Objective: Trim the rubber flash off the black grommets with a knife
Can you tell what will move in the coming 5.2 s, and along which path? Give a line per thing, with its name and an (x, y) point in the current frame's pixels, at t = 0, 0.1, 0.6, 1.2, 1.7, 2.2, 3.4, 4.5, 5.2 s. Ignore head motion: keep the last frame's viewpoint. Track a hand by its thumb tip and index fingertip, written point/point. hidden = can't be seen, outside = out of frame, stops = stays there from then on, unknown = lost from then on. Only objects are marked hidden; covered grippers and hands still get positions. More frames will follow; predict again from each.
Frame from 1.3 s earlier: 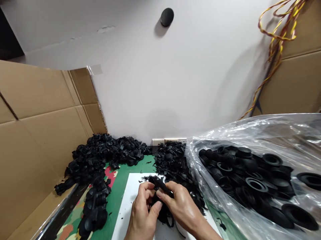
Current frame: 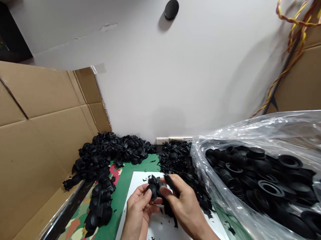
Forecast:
black-handled trimming knife: (172, 185) (164, 192) (171, 188) (179, 183) (168, 190) (189, 174) (166, 191) (178, 187) (179, 186)
black ribbed rubber grommet: (153, 191) (153, 192) (161, 197) (153, 196) (158, 201) (153, 201) (159, 203) (163, 201) (166, 198)
ragged black rubber flash sheet: (167, 203) (164, 205) (171, 210) (168, 214) (167, 219) (176, 199) (180, 187) hidden hidden
left hand: (154, 188)/(151, 185) (154, 188)/(154, 186) (168, 200)/(163, 193) (157, 197)/(152, 187) (167, 201)/(161, 197) (157, 207)/(153, 194) (155, 193)/(158, 193) (157, 196)/(161, 206) (155, 192)/(159, 203)
right hand: (163, 186)/(160, 185) (161, 193)/(156, 190) (173, 180)/(174, 188) (170, 182)/(165, 180) (170, 196)/(171, 199) (183, 172)/(181, 176) (159, 194)/(158, 203) (162, 188)/(163, 190) (164, 186)/(165, 189)

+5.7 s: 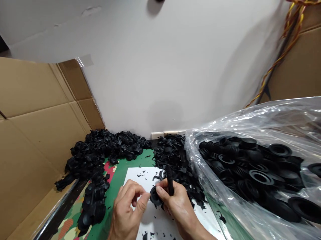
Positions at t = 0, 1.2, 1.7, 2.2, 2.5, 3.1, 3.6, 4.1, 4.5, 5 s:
black-handled trimming knife: (170, 181) (175, 177) (173, 179) (173, 180) (173, 181) (174, 179) (173, 180) (173, 179) (174, 179) (172, 181)
black ribbed rubber grommet: (156, 195) (163, 194) (158, 192) (159, 192) (159, 195) (160, 193) (158, 194) (162, 197) (159, 193) (159, 195)
left hand: (146, 191)/(146, 202) (154, 190)/(160, 200) (141, 183)/(141, 197) (150, 191)/(156, 197) (151, 191)/(156, 203) (151, 189)/(156, 198) (151, 191)/(156, 201) (153, 193)/(160, 203) (140, 187)/(143, 198) (151, 193)/(157, 199)
right hand: (155, 184)/(156, 188) (158, 180)/(160, 181) (157, 182)/(159, 184) stops

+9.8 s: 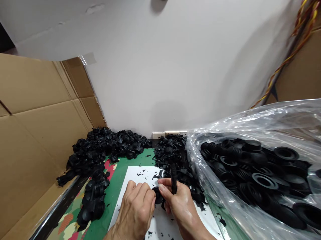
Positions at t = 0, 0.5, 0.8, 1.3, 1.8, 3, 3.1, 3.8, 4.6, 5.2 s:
black ribbed rubber grommet: (158, 195) (161, 196) (159, 193) (157, 195) (156, 196) (157, 194) (157, 194) (152, 192) stops
left hand: (151, 193)/(155, 203) (155, 192)/(161, 204) (146, 189)/(150, 202) (134, 191)/(138, 195) (147, 194)/(155, 202) (146, 191)/(147, 203) (139, 186)/(139, 202) (151, 203)/(153, 185) (151, 198)/(148, 187) (151, 198)/(149, 188)
right hand: (157, 183)/(158, 182) (157, 182)/(158, 181) (158, 182)/(159, 181) (156, 183)/(158, 181) (156, 183)/(157, 183) (157, 183)/(158, 182) (157, 183)/(158, 182) (158, 184)/(158, 181) (155, 188)/(159, 197) (157, 186)/(162, 196)

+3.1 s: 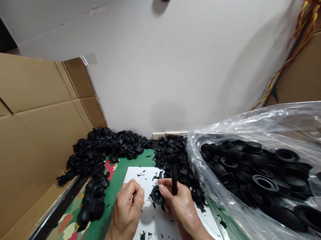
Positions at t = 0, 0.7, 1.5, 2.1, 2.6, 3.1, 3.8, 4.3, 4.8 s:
black-handled trimming knife: (175, 181) (176, 183) (172, 184) (172, 182) (169, 182) (166, 186) (170, 184) (165, 183) (179, 175)
black ribbed rubber grommet: (157, 195) (152, 193) (151, 193) (152, 194) (145, 193) (149, 191) (150, 196) (146, 197) (146, 198)
left hand: (140, 187)/(139, 202) (151, 204)/(153, 185) (151, 198)/(148, 187) (151, 198)/(149, 189) (148, 187)/(146, 192) (153, 193)/(145, 180) (151, 196)/(149, 191) (147, 195)/(147, 194) (147, 194)/(149, 198)
right hand: (158, 184)/(158, 183) (158, 185)/(159, 181) (155, 189)/(159, 198) (157, 186)/(162, 197) (153, 187)/(156, 194) (152, 192)/(156, 197) (153, 188)/(159, 198) (150, 188)/(158, 199) (170, 174)/(164, 175)

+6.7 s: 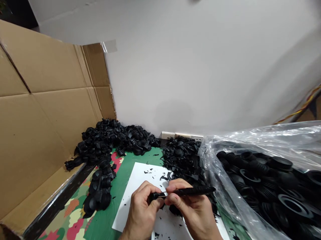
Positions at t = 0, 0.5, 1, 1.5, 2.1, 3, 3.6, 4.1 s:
black-handled trimming knife: (190, 191) (187, 204) (201, 181) (192, 191) (193, 203) (173, 185) (177, 181) (179, 182)
black ribbed rubber grommet: (155, 198) (155, 199) (160, 203) (159, 201) (160, 203) (158, 193) (160, 191) (164, 194)
left hand: (163, 196)/(163, 196) (169, 198)/(164, 200) (164, 203)/(165, 202) (163, 201)/(165, 201) (164, 201)/(165, 202) (164, 196)/(161, 188) (163, 191)/(160, 185) (163, 188)/(163, 185)
right hand: (169, 192)/(167, 191) (164, 201)/(162, 206) (183, 179)/(182, 180) (174, 194)/(172, 193) (179, 192)/(173, 195) (163, 194)/(167, 200) (166, 189)/(172, 195) (168, 188)/(179, 196)

